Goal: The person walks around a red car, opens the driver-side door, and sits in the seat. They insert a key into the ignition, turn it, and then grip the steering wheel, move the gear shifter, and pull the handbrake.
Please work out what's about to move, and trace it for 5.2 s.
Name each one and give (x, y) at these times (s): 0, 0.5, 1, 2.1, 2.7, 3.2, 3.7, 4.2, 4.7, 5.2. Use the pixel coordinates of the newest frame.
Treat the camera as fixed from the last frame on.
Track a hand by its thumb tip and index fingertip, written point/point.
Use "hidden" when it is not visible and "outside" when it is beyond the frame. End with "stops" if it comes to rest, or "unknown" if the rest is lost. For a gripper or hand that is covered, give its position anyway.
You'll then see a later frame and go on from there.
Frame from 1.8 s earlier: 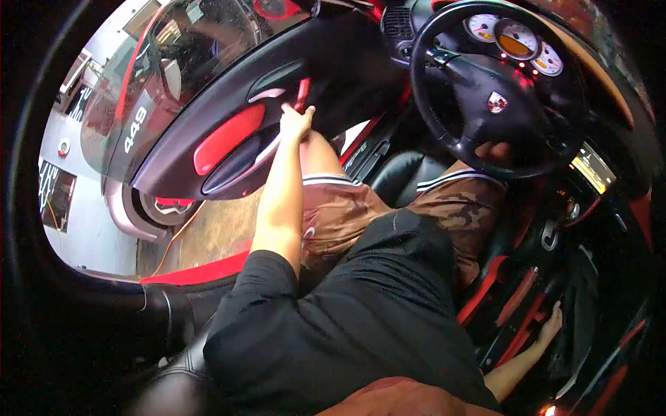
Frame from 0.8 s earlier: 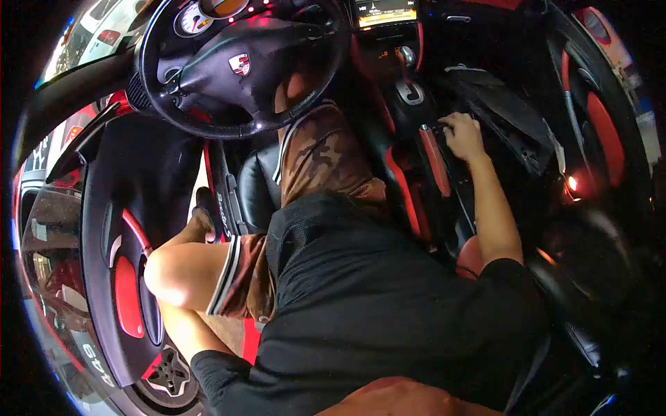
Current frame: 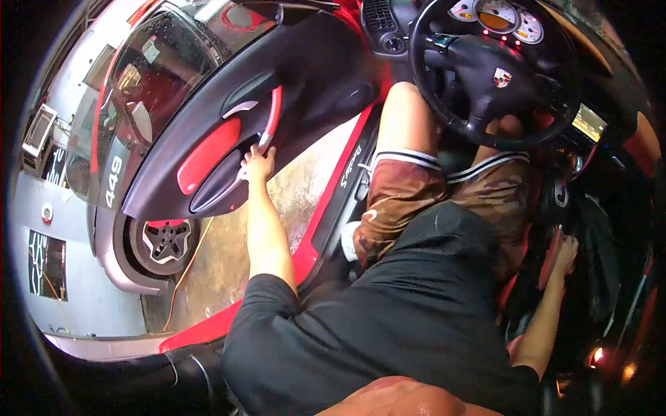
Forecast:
car door with black and red inner panel: (234, 120) (234, 120) (250, 129) (306, 133) (316, 119) stops
left hand: (274, 149)/(255, 144) (279, 155)/(254, 145) (306, 166)/(280, 153) (386, 150)/(363, 143) outside/(246, 26) outside outside outside (394, 141)/(388, 117) (415, 57)/(396, 41)
right hand: (563, 238)/(566, 235) (560, 241)/(565, 234) (557, 239)/(561, 234) (558, 237)/(562, 235) (557, 240)/(560, 238) (554, 233)/(562, 237) (556, 232)/(561, 236) (555, 235)/(560, 233) (564, 240)/(569, 235) (577, 233)/(574, 233)

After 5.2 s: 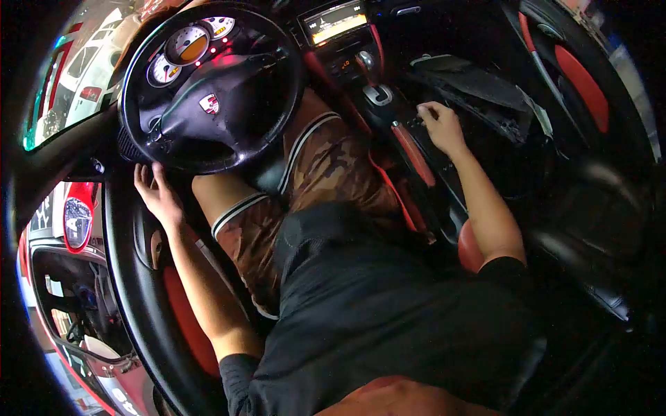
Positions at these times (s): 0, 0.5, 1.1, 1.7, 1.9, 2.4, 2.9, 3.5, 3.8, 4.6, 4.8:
left hand: (156, 165)/(143, 163) (132, 156)/(160, 143) (130, 157)/(159, 138) (132, 155)/(160, 141) stops
right hand: (417, 110)/(418, 111) (389, 114)/(392, 134) (389, 116)/(392, 132) (390, 119)/(391, 133) (388, 120)/(393, 131) (386, 124)/(392, 124) (363, 151)/(363, 135) (351, 42)/(354, 57) (349, 39)/(355, 61) (348, 30)/(352, 53) (345, 32)/(353, 51)

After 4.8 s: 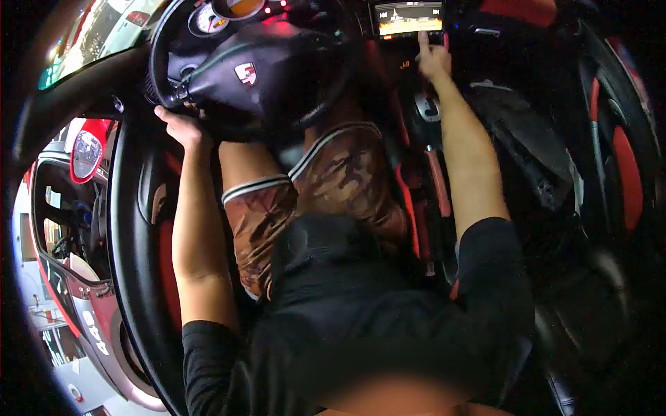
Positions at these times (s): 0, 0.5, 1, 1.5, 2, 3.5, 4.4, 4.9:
red leather handbrake lever: (438, 182) (438, 182) (438, 182) (439, 183) (447, 195) stops
left hand: (156, 109)/(188, 102) (154, 108)/(187, 102) (155, 108)/(186, 103) (156, 108)/(187, 99) (156, 109)/(187, 103) (158, 118)/(191, 114) (171, 126)/(202, 121) (397, 141)/(395, 138)
right hand: (417, 34)/(418, 55) (426, 32)/(418, 61) (430, 41)/(420, 63) (422, 140)/(426, 151) (439, 141)/(440, 156) (426, 148)/(430, 154) (437, 140)/(434, 162) (435, 139)/(433, 159)

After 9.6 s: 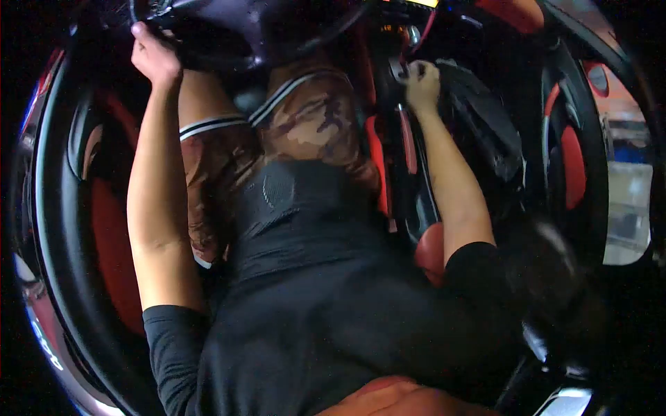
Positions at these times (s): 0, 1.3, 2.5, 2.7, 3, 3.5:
red leather handbrake lever: (407, 139) (407, 139) (407, 139) (409, 147) (416, 150) (422, 153)
right hand: (412, 61)/(418, 62) (410, 10)/(400, 26) (414, 44)/(418, 47) (396, 96)/(397, 104) (408, 98)/(404, 111) (408, 106)/(413, 112)

